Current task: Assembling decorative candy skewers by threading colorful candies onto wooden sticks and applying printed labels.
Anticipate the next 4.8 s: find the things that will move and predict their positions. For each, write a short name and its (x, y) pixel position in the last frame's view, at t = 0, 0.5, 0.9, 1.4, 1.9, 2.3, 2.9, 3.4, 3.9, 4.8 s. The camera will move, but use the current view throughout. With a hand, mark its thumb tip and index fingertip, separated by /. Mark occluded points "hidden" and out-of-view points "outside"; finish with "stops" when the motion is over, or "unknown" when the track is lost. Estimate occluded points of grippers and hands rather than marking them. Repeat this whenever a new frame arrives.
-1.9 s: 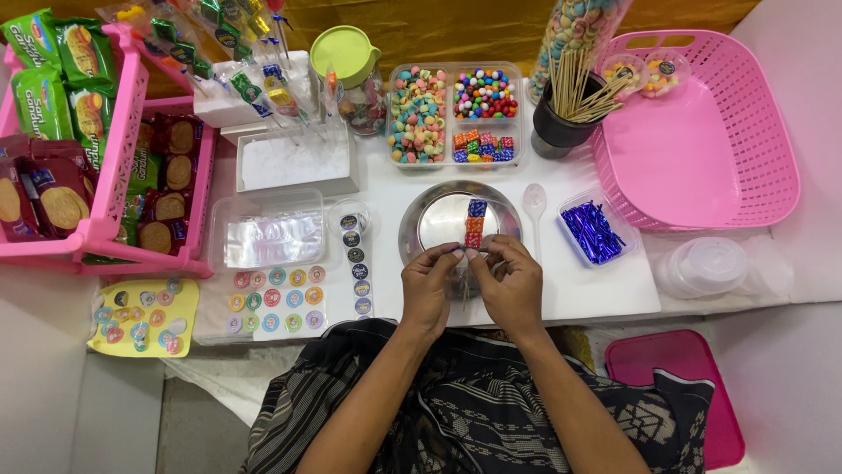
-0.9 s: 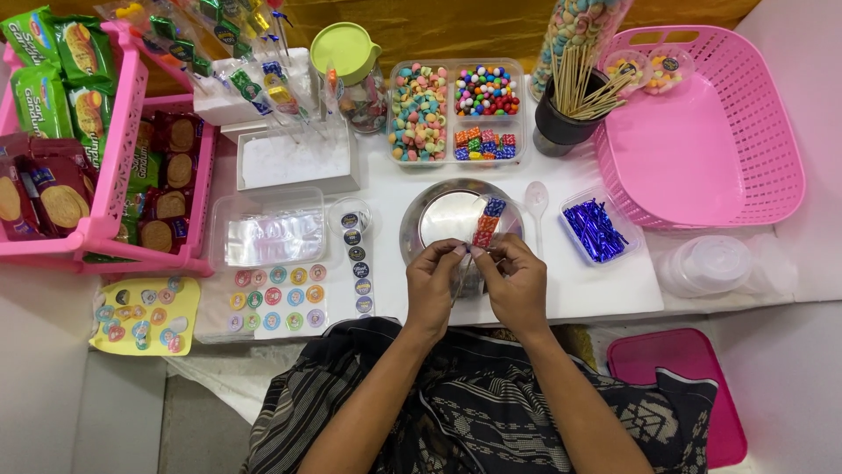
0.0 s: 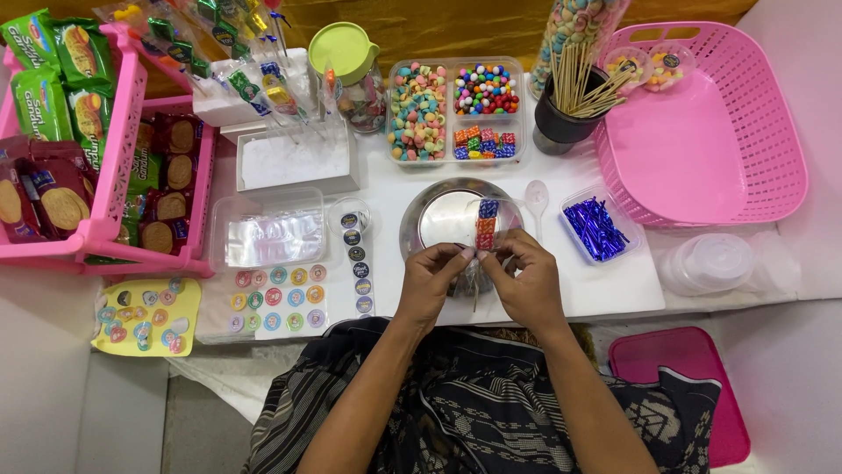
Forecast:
wrapped dice candy skewer: (484, 242) (482, 242) (485, 242) (490, 244) (485, 240) (479, 239) (466, 235) (470, 241) (458, 237) (435, 234)
left hand: (473, 254)/(469, 257) (477, 253)/(470, 256) (476, 255)/(476, 257) (472, 254)/(473, 255) (468, 246)/(465, 244) (471, 252)/(473, 245) (464, 250)/(464, 248) (467, 254)/(467, 252) (460, 252)/(465, 251) (434, 239)/(439, 243)
right hand: (478, 253)/(484, 256) (482, 253)/(485, 254) (482, 253)/(483, 253) (486, 257)/(482, 260) (480, 251)/(478, 257) (472, 248)/(479, 244) (475, 250)/(474, 247) (481, 251)/(482, 252) (460, 264)/(463, 258) (468, 273)/(473, 236)

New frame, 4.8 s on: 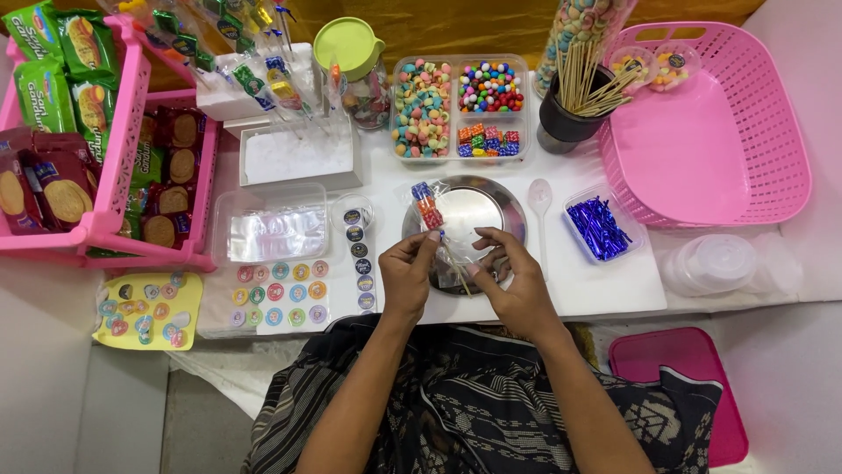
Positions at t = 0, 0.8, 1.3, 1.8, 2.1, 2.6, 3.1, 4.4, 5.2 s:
wrapped dice candy skewer: (438, 229) (447, 234) (430, 228) (441, 233) (448, 235) (445, 239) (441, 239) (460, 246) (437, 231)
left hand: (437, 235)/(442, 239) (458, 239)/(458, 246) (435, 226)/(439, 235) (453, 234)/(457, 241) (463, 237)/(466, 249) (462, 240)/(465, 243) (451, 244)/(456, 237) (476, 250)/(479, 251) (443, 235)/(449, 251)
right hand: (471, 269)/(477, 232) (487, 267)/(478, 232) (469, 256)/(469, 244) (460, 263)/(470, 240) (470, 254)/(479, 243) (472, 257)/(474, 255) (463, 260)/(471, 255) (487, 249)/(486, 244) (457, 267)/(470, 240)

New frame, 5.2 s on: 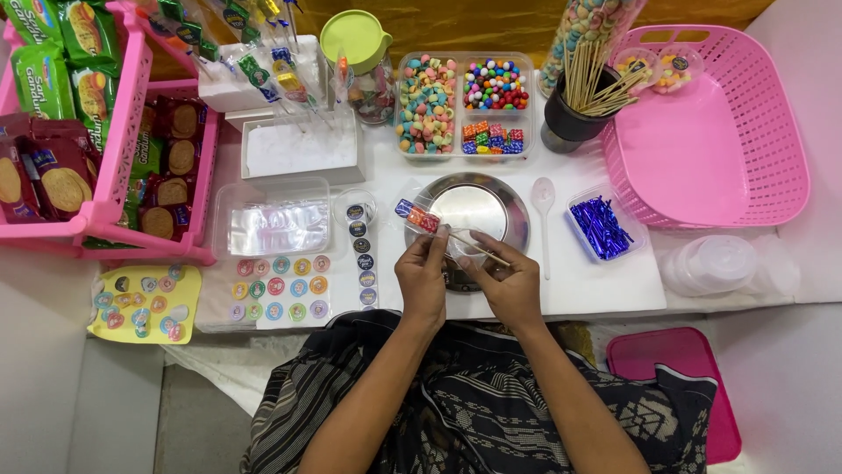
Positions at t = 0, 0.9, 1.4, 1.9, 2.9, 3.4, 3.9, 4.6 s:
wrapped dice candy skewer: (439, 228) (440, 232) (428, 225) (463, 232) (464, 243) stops
left hand: (446, 231)/(451, 247) (441, 229)/(446, 246) (428, 222)/(433, 239) (471, 242)/(461, 244) (200, 282)/(196, 279) (189, 284)/(172, 276) (165, 279)/(161, 280) (440, 259)/(451, 254)
right hand: (458, 263)/(472, 237) (468, 263)/(468, 256) (490, 267)/(485, 251) (507, 285)/(508, 296) (516, 270)/(526, 289) (513, 271)/(520, 289) (508, 268)/(520, 289) (508, 248)/(494, 259)

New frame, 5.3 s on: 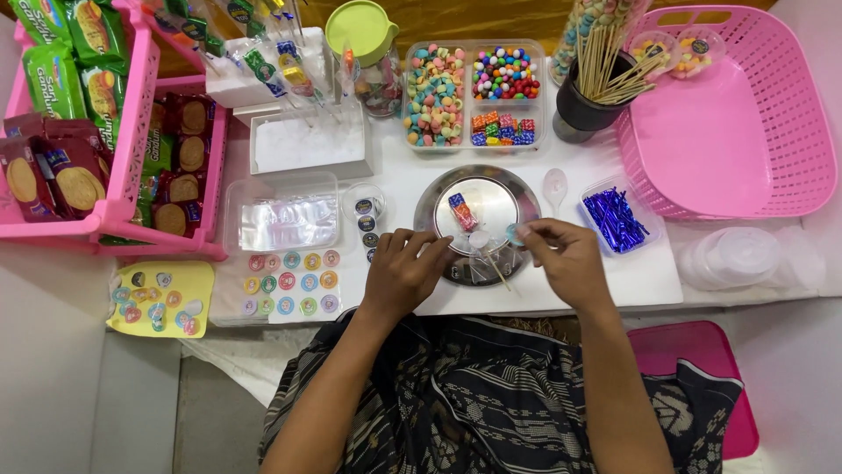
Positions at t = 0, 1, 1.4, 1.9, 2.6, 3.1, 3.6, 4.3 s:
wrapped dice candy skewer: (471, 228) (471, 228) (471, 228) (471, 228) (471, 228) (446, 242) (457, 229) (452, 224)
round light blue sticker: (514, 236) (506, 244) (500, 247) (503, 247) (472, 240) (450, 212) (458, 211) (455, 205)
left hand: (447, 247)/(450, 237) (220, 285)/(220, 279) (198, 283)/(194, 287) (191, 288)/(178, 297) (419, 242)/(392, 247) (432, 233)/(407, 207) (452, 227)/(436, 199) (443, 217)/(425, 182)
right hand: (524, 234)/(518, 233) (515, 241)/(511, 243) (511, 246)/(506, 246) (510, 248)/(506, 248) (472, 240)/(474, 235) (451, 212)/(450, 205) (462, 209)/(463, 204) (461, 207)/(465, 196)

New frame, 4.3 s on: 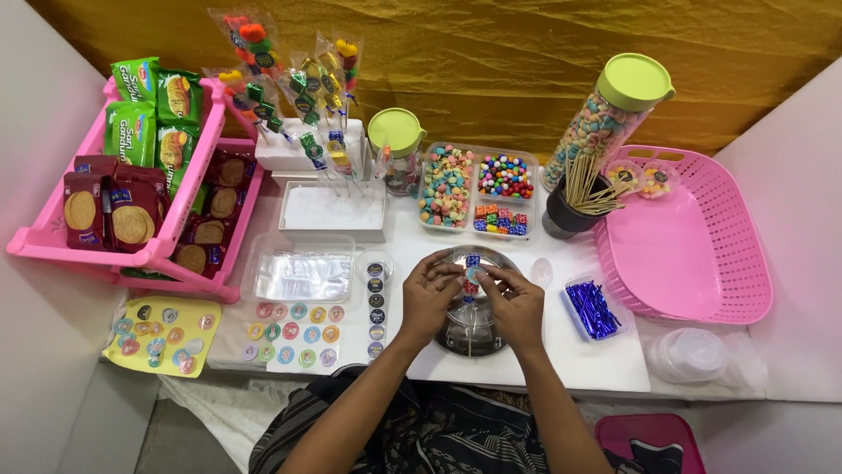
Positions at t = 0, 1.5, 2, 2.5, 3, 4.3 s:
wrapped dice candy skewer: (470, 290) (470, 297) (471, 301) (469, 300) (481, 288) (240, 190)
round light blue sticker: (472, 274) (471, 278) (473, 284) (470, 283) (484, 275) (229, 185)
left hand: (461, 282)/(448, 252) (469, 289)/(456, 262) (469, 295)/(458, 263) (463, 285)/(452, 264) (481, 315)/(469, 275) (264, 195)/(263, 191)
right hand: (479, 276)/(482, 268) (476, 279)/(481, 274) (481, 281)/(481, 279) (473, 286)/(479, 275) (493, 274)/(490, 268) (477, 277)/(470, 284)

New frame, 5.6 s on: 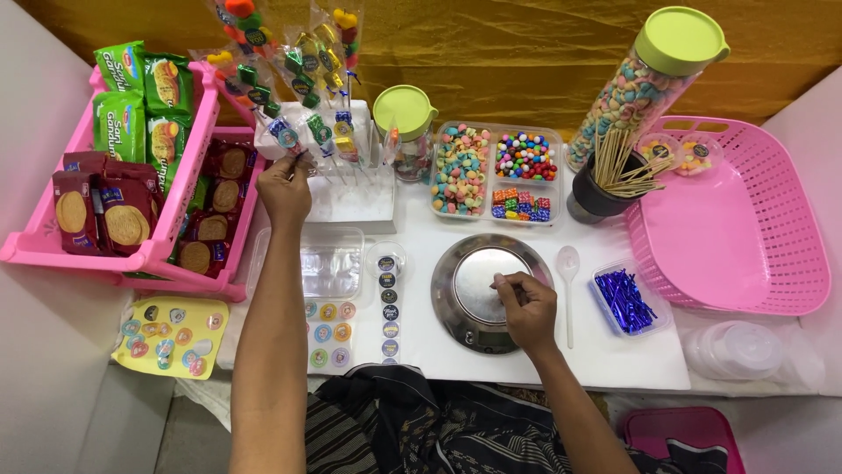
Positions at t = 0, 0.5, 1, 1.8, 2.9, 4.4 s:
bare wooden skewer stick: hidden hidden hidden hidden (657, 163) (627, 232)
left hand: (306, 156)/(305, 150) (312, 157)/(313, 153) (313, 157)/(314, 155) (477, 321)/(459, 277) (498, 340)/(490, 296) (498, 341)/(488, 297)
right hand: (498, 277)/(493, 291) (502, 278)/(495, 291) (504, 276)/(498, 292) (509, 284)/(503, 302) (684, 150)/(691, 144) (646, 250)/(644, 255)

